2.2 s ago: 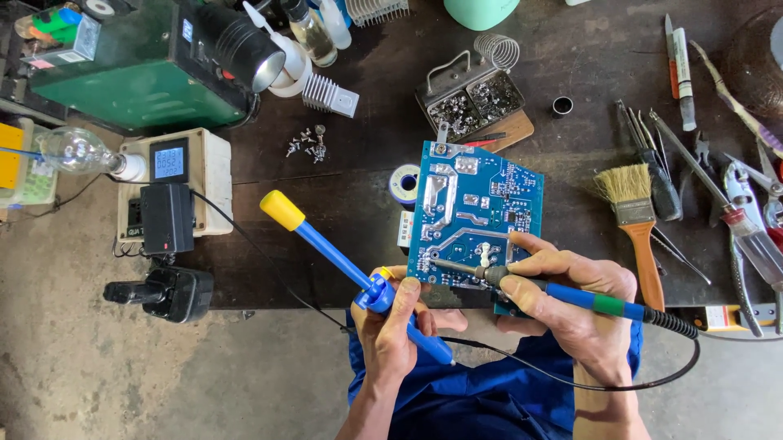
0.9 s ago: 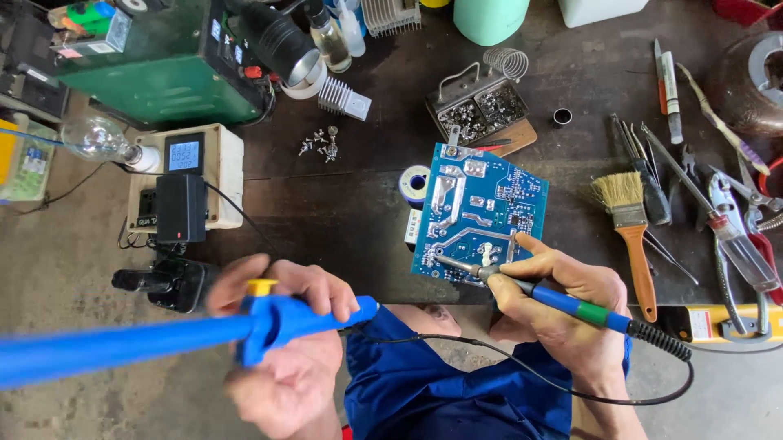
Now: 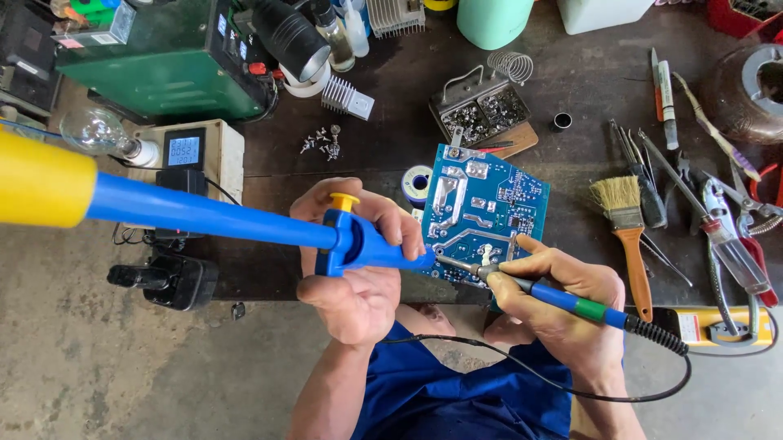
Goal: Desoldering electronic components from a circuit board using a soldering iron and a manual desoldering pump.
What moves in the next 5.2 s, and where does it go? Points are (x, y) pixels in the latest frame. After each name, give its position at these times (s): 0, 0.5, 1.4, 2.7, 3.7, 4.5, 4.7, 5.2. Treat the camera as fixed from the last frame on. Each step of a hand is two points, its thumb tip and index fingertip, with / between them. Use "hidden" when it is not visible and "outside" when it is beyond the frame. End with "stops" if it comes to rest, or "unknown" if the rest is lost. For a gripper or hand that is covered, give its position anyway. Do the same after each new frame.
blue desoldering pump with yellow cap: (339, 241) (337, 230) (329, 225) (365, 214) stops
left hand: (302, 293)/(357, 198) (308, 275)/(357, 189) (295, 260)/(332, 201) (378, 219)/(361, 195) (426, 262)/(431, 242) (431, 267)/(424, 249) (437, 262)/(432, 245) (439, 269)/(436, 248)
right hand: (496, 280)/(501, 269) (494, 282)/(498, 271) (512, 279)/(513, 266) (597, 270)/(583, 257) (507, 304)/(513, 288) (584, 255)/(568, 221) (629, 261)/(623, 248) (483, 296)/(501, 269)

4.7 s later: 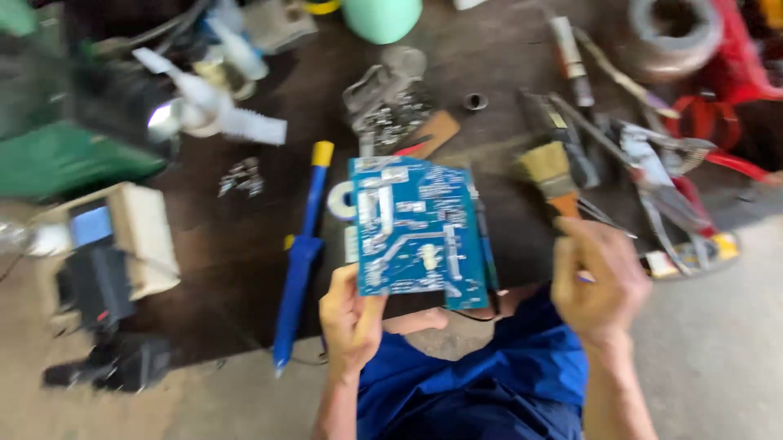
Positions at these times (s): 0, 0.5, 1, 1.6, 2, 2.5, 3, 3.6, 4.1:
metal tweezers: (606, 219) (606, 219) (606, 219) (606, 219) (606, 219) (606, 219) (584, 205) (471, 268) (414, 274)
left hand: (382, 283)/(374, 265) (382, 292)/(377, 270) (382, 291)/(378, 270) (381, 292)/(374, 265) (279, 326)/(259, 314) (305, 301)/(274, 288) (382, 297)/(376, 268) (366, 296)/(366, 270) (366, 294)/(366, 268)
right hand: (569, 235)/(561, 223) (435, 307)/(443, 278) (439, 295)/(444, 273) (425, 313)/(446, 284) (342, 399)/(341, 382) (457, 355)/(460, 371) (606, 212)/(599, 202) (492, 284)/(489, 264) (435, 284)/(429, 260)

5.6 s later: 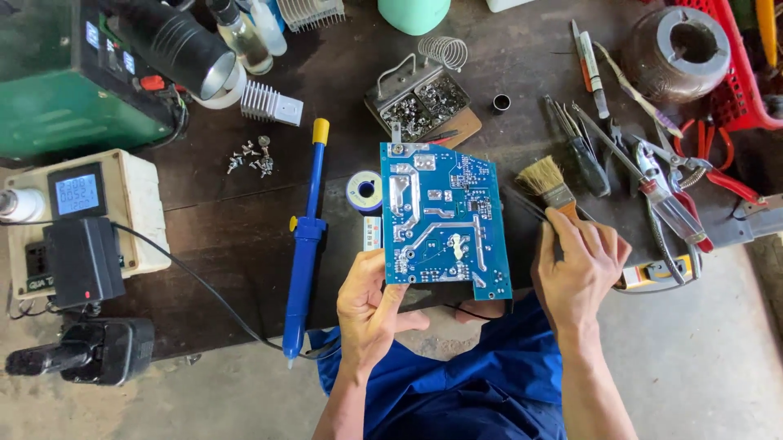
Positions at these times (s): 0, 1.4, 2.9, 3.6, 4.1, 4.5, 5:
blue and green soldering iron: hidden hidden hidden (600, 289) (554, 297) (528, 295) (526, 294)
blue desoldering pump with yellow cap: (308, 229) (306, 203) (535, 160) stops
left hand: (407, 282)/(405, 254) (306, 299)/(276, 281) (414, 285)/(411, 263) (412, 296)/(406, 273) (403, 295)/(400, 275) stops
right hand: (553, 218)/(549, 211) (596, 282)/(607, 274) (524, 265)/(526, 279) (572, 277)/(600, 285) (517, 279)/(516, 277) (493, 275)/(497, 283) (495, 284)/(491, 269)

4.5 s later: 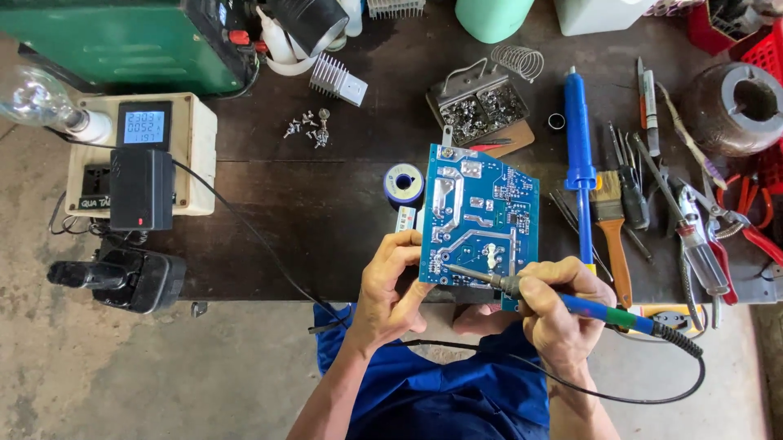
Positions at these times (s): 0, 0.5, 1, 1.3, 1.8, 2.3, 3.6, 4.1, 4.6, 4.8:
blue and green soldering iron: (565, 301) (562, 300) (560, 303) (558, 303) (558, 304) (554, 304) stops
right hand: (529, 278)/(532, 286) (530, 287)/(527, 273) (529, 288)/(525, 276) (524, 289)/(522, 279) (520, 289)/(517, 278) (519, 289)/(515, 278) stops

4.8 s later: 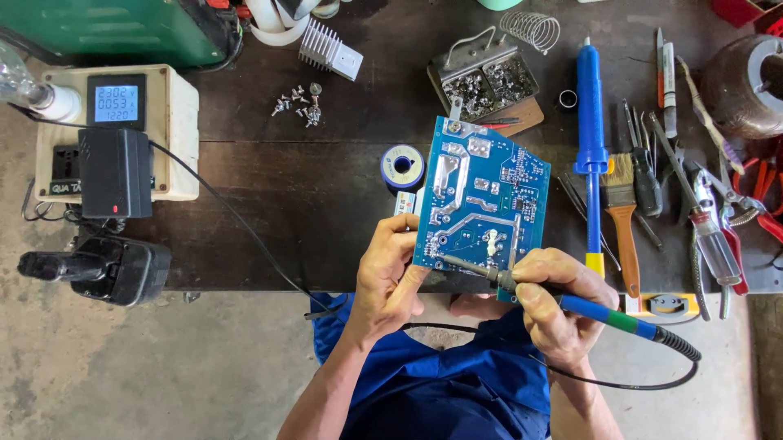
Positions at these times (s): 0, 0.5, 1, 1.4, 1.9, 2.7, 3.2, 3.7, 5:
blue and green soldering iron: (560, 301) (556, 301) (554, 301) (558, 299) (561, 297) (563, 296) (567, 293) (604, 308) (614, 296)
small black electronic component: hidden hidden hidden hidden hidden hidden hidden (384, 255) (346, 203)
left hand: (431, 258)/(438, 238) (428, 259)/(435, 237) (428, 259)/(432, 236) (434, 257)/(434, 238) (428, 255)/(427, 232) (432, 253)/(433, 231) (439, 263)/(440, 247) (387, 267)/(382, 251) (465, 296)/(460, 284)
right hand: (524, 282)/(518, 273) (521, 285)/(515, 276) (519, 285)/(511, 279) (526, 282)/(517, 273) (531, 280)/(520, 269) (534, 279)/(523, 267) (538, 277)/(527, 265) (598, 299)/(592, 281) (621, 304)/(612, 270)

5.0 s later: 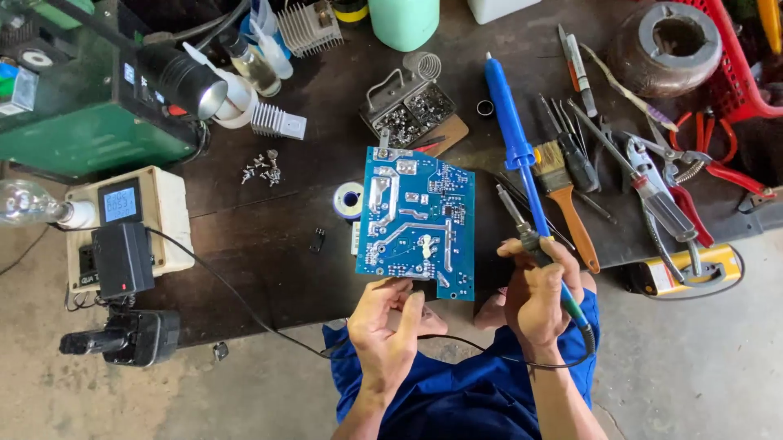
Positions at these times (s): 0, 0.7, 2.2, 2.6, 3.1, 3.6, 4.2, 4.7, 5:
blue and green soldering iron: (547, 266) (562, 251) (603, 317) (561, 272) (566, 250) (557, 263) (570, 284) (526, 295) (515, 287)
blue desoldering pump with yellow cap: (520, 156) (520, 156) (362, 437) (361, 400) (359, 363) (368, 391) (360, 424) (256, 348) (346, 153)
left hand: (417, 295)/(412, 285) (372, 312)/(371, 312) outside (351, 402)/(375, 419) (343, 360)/(364, 375) (346, 384)/(368, 402) (365, 421)/(375, 434) (302, 332)/(317, 337) (374, 171)/(369, 151)
right hand: (553, 272)/(542, 244) (526, 241)/(557, 225) (631, 333)/(608, 299) (580, 275)/(561, 252) (586, 254)/(570, 233) (565, 262)/(553, 242) (557, 270)/(560, 269) (512, 305)/(517, 281) (455, 292)/(498, 275)

